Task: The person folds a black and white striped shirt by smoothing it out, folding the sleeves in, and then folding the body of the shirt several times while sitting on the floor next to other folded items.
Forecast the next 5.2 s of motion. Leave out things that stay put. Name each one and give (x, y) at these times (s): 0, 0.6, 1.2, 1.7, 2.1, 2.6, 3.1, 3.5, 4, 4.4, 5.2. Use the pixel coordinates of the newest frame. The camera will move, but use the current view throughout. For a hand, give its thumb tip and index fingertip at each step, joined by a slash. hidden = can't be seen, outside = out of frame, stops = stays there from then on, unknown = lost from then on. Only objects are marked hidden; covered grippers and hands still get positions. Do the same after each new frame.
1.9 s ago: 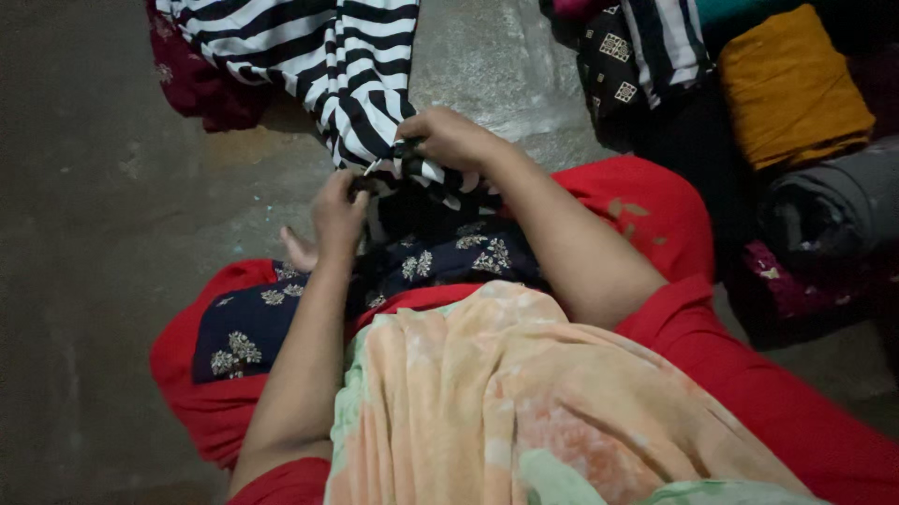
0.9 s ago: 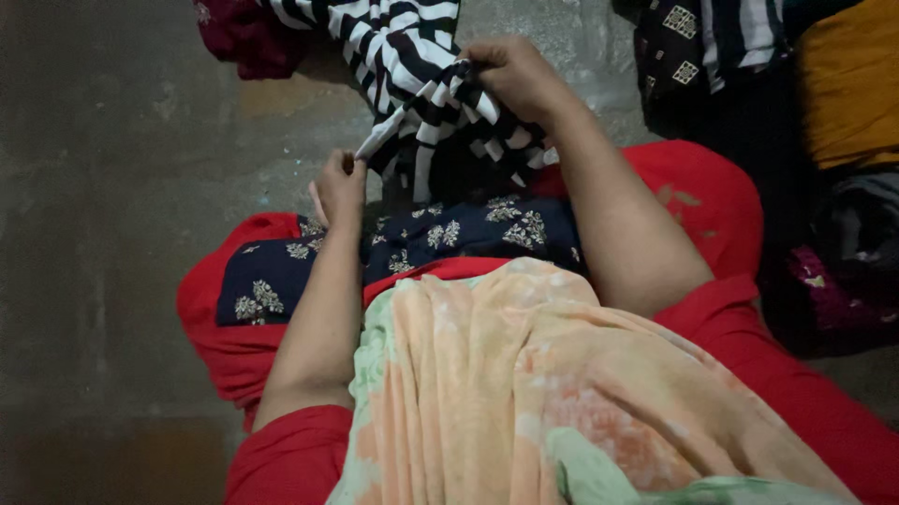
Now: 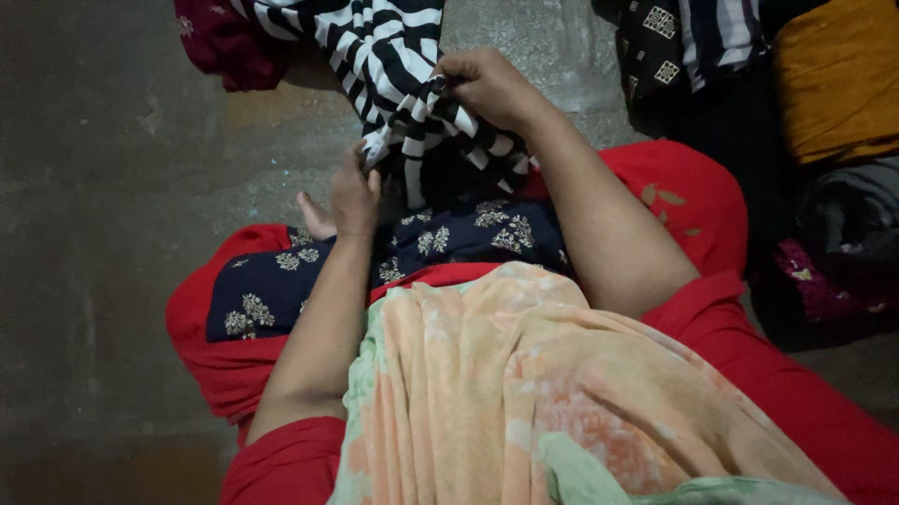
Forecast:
black and white striped shirt: (393, 70) (394, 60) (398, 76) (395, 72) (405, 70) (405, 72) (392, 74) (386, 59) (386, 77) (378, 85) (389, 99)
left hand: (374, 172)/(359, 142) (384, 176)/(387, 161) (426, 182)/(396, 165) (401, 181)/(390, 166) (374, 168)/(365, 159) (348, 165)/(331, 144) (319, 166)/(314, 161) (295, 148)/(296, 140) (277, 199)/(284, 190) (265, 186)/(264, 188) (427, 246)/(406, 200)
right hand: (444, 94)/(430, 85) (449, 88)/(433, 82) (452, 84)/(437, 76) (459, 81)/(440, 74) (481, 59)/(466, 54) (492, 60)/(476, 56) (474, 98)/(454, 95) (494, 97)/(470, 84) (447, 197)/(433, 192) (447, 192)/(440, 186) (467, 181)/(461, 172)

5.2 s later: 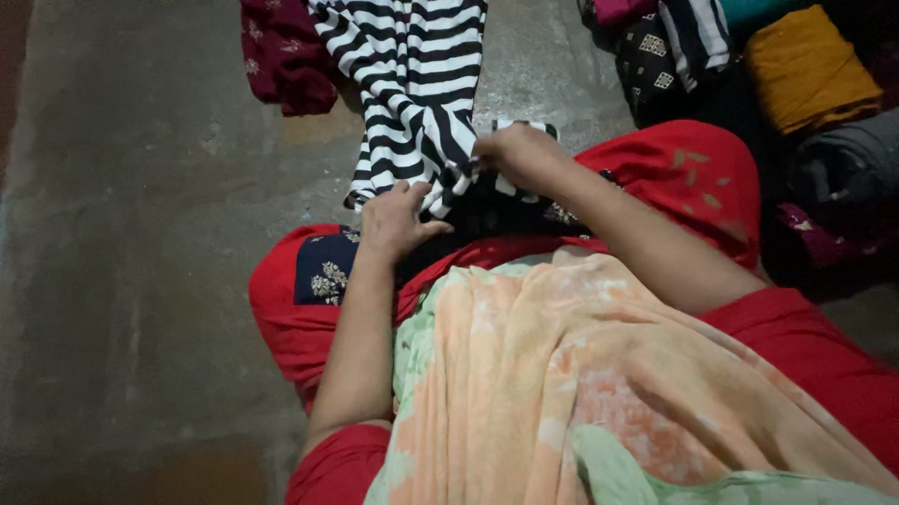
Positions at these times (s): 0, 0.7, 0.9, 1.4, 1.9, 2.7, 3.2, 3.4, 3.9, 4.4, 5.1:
black and white striped shirt: (417, 98) (421, 95) (420, 96) (417, 101) (425, 108) (437, 111) (432, 104) (429, 104) stops
left hand: (449, 229)/(429, 189) (409, 191)/(429, 174) (447, 200)/(435, 185) (426, 186)/(421, 176) (399, 189)/(407, 178) (446, 194)/(430, 189) (418, 188)/(412, 187) (415, 189)/(412, 180) (444, 188)/(429, 188) (425, 181)/(423, 178) (438, 187)/(434, 171)
right hand: (484, 166)/(479, 160) (484, 159)/(478, 151) (480, 165)/(473, 155) (481, 151)/(474, 144) (603, 55)/(585, 36) (712, 35)/(724, 10) (674, 42)/(670, 28) (647, 52)/(638, 38) (631, 48)/(624, 44) (584, 68)/(575, 70) (573, 64)/(564, 66)

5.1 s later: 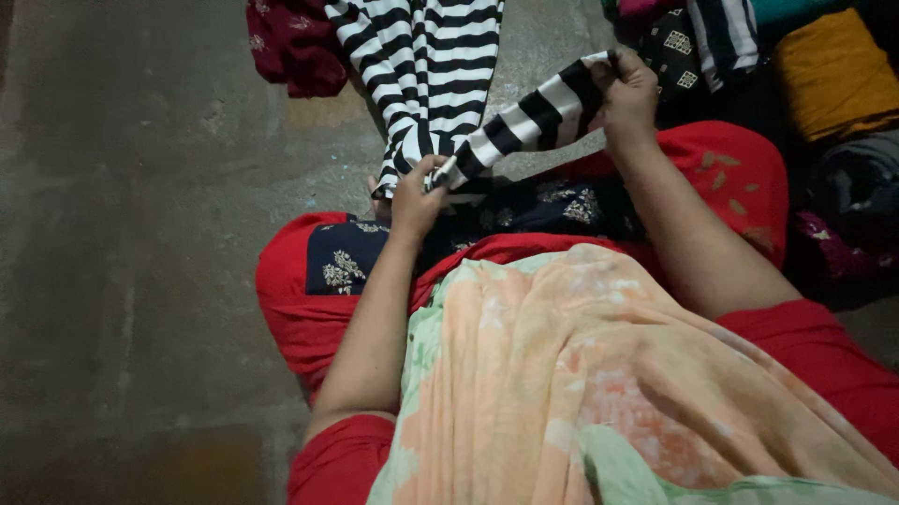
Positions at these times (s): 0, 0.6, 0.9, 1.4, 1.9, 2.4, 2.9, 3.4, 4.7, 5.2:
black and white striped shirt: (438, 98) (448, 95) (441, 93) (451, 100) (447, 111) (363, 118) (370, 119) (370, 108) (328, 32) (299, 38)
left hand: (446, 182)/(443, 166) (439, 155)/(452, 139) (450, 168)/(444, 156) (449, 151)/(449, 118) (435, 129)/(446, 121) (301, 106)/(296, 104) (301, 105)/(298, 118) (287, 113)/(282, 124) (248, 16)/(248, 35) outside
right hand: (597, 63)/(587, 64) (579, 74)/(575, 76) (560, 82)/(554, 87) (519, 93)/(513, 89) (483, 107)/(485, 93) (549, 263)/(547, 252) (561, 77)/(579, 66) unknown

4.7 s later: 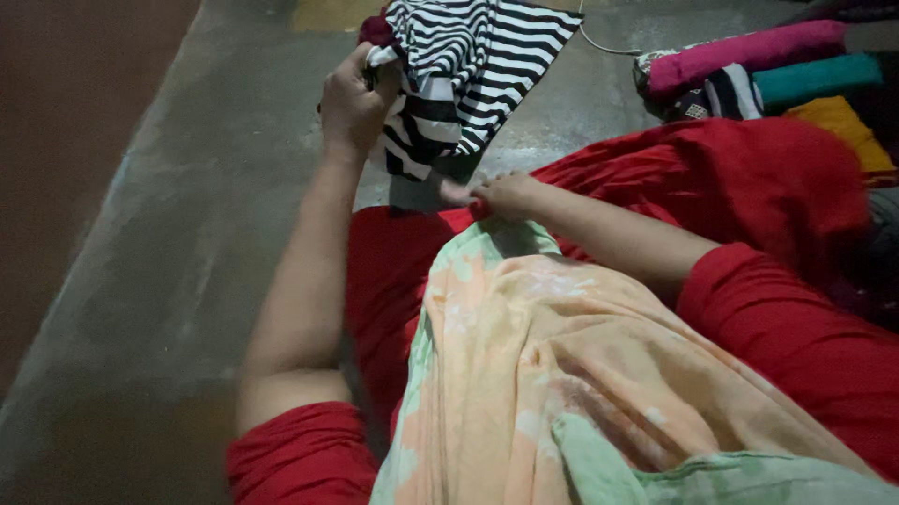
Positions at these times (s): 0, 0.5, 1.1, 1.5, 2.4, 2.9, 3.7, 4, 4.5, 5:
black and white striped shirt: (449, 77) (424, 79) (445, 89) (457, 87) (444, 161) (441, 217) (474, 163) (475, 165) (471, 167) (471, 171)
left hand: (398, 55)/(385, 71) (344, 21)/(338, 37) (380, 39)/(371, 48) (398, 42)/(393, 55) (287, 141)/(289, 135) (179, 265)/(171, 250) (367, 189)/(361, 167) (433, 173)/(422, 164) (418, 179)/(393, 188) (421, 204)/(404, 204)
right hand: (489, 206)/(483, 196) (506, 76)/(513, 71) (474, 221)/(481, 241) (467, 240)/(485, 259) (516, 201)/(506, 167) (500, 237)/(491, 229) (558, 223)/(551, 212) (558, 233)/(544, 218) (573, 186)/(584, 186) (548, 219)/(557, 218)

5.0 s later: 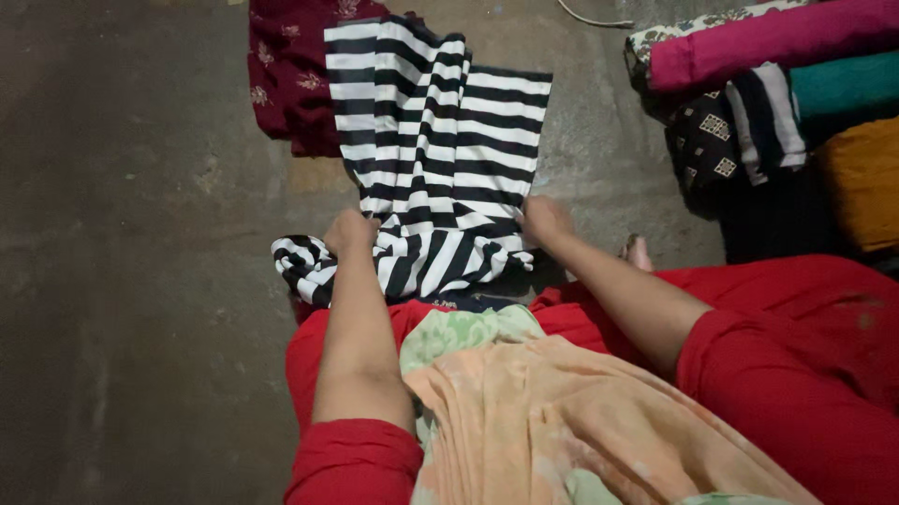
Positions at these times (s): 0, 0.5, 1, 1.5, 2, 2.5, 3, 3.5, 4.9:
black and white striped shirt: (428, 175) (434, 186) (443, 188) (472, 199) (480, 197) (472, 197) stops
left hand: (378, 222)/(358, 222) (362, 218)/(362, 218) (376, 222)/(364, 217) (397, 231)/(391, 206) (398, 227)/(386, 216) (379, 215)/(366, 214) stops
right hand: (519, 219)/(529, 216) (534, 265)/(543, 251) (595, 195)/(597, 189) (648, 222)/(653, 217) (596, 200)/(596, 194) (589, 203)/(590, 193) (622, 187)/(625, 177) (607, 193)/(616, 185) (621, 178)/(633, 171)

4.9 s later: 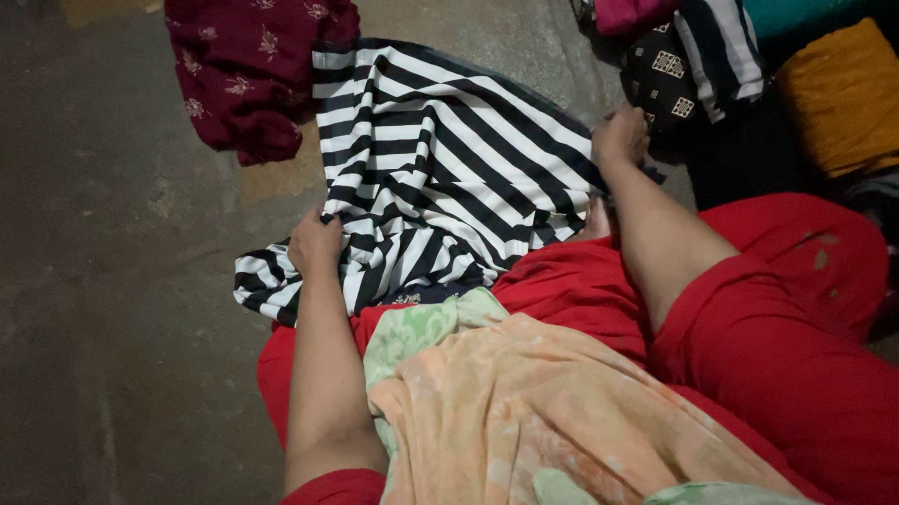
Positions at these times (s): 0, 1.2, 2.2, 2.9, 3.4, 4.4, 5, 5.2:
black and white striped shirt: (428, 180) (454, 176) (424, 206) (427, 195) (429, 193) (423, 198) (431, 201) (434, 202)
left hand: (336, 216)/(323, 207) (409, 245)/(418, 237) (285, 206)/(291, 201) (322, 243)/(319, 225) (329, 244)/(328, 230) stops
right hand: (594, 128)/(606, 118) (473, 173)/(463, 157) (559, 133)/(558, 131) (546, 156)/(540, 147) (498, 134)/(489, 100) (559, 187)/(559, 185) (478, 128)/(465, 125) (479, 129)/(472, 125)

